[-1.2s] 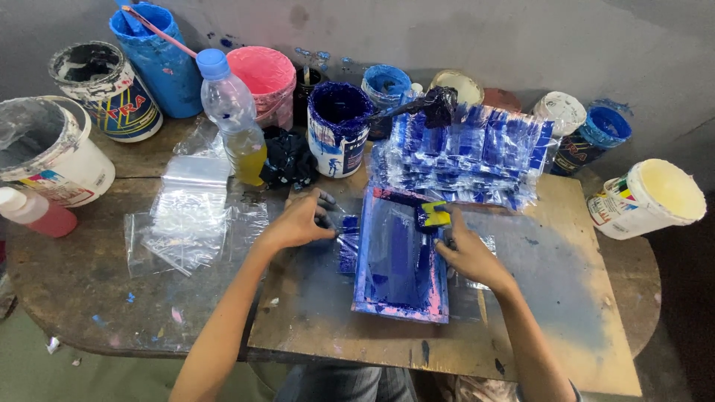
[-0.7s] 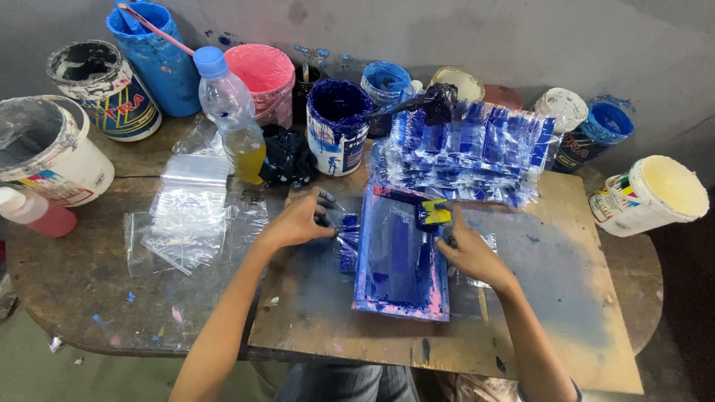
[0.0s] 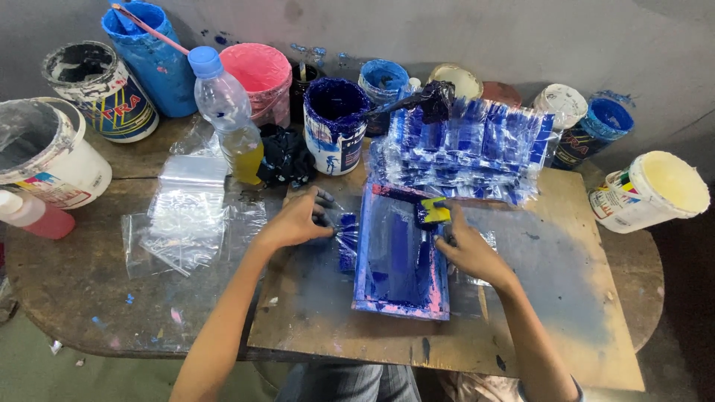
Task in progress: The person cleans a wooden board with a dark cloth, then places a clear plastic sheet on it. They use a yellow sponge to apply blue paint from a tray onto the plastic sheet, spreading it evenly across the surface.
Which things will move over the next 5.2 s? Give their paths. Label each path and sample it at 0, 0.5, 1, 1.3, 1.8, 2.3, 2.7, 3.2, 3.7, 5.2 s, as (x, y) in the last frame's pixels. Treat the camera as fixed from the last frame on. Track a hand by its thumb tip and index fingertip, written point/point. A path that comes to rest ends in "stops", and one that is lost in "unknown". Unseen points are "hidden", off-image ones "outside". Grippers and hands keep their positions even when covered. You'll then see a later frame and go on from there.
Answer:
blue-stained screen printing frame: (402, 251) (402, 252) (402, 252) (404, 252) (405, 252) (427, 251) (469, 230) (417, 258) (482, 202) (411, 260)
yellow sponge squeegee: (433, 211) (434, 212) (433, 212) (435, 212) (434, 212) (447, 209) (497, 191) (441, 209) (535, 175) (443, 212)
clear plastic sheet with blue stripes: (349, 241) (348, 242) (348, 242) (348, 242) (348, 242) (347, 246) (340, 248) (331, 245) (369, 253) hidden
left hand: (338, 234)/(321, 192) (334, 232)/(324, 196) (338, 234)/(321, 192) (339, 235)/(323, 194) (339, 237)/(324, 199) (338, 239)/(324, 203) (322, 239)/(312, 214) (322, 229)/(319, 214) (375, 246)/(356, 223) (352, 214)/(366, 198)
right hand: (433, 239)/(449, 204) (434, 243)/(452, 207) (434, 244)/(452, 207) (436, 244)/(450, 207) (435, 245)/(451, 210) (455, 240)/(459, 200) (501, 219)/(508, 182) (450, 242)/(448, 204) (533, 203)/(541, 171) (446, 246)/(449, 209)

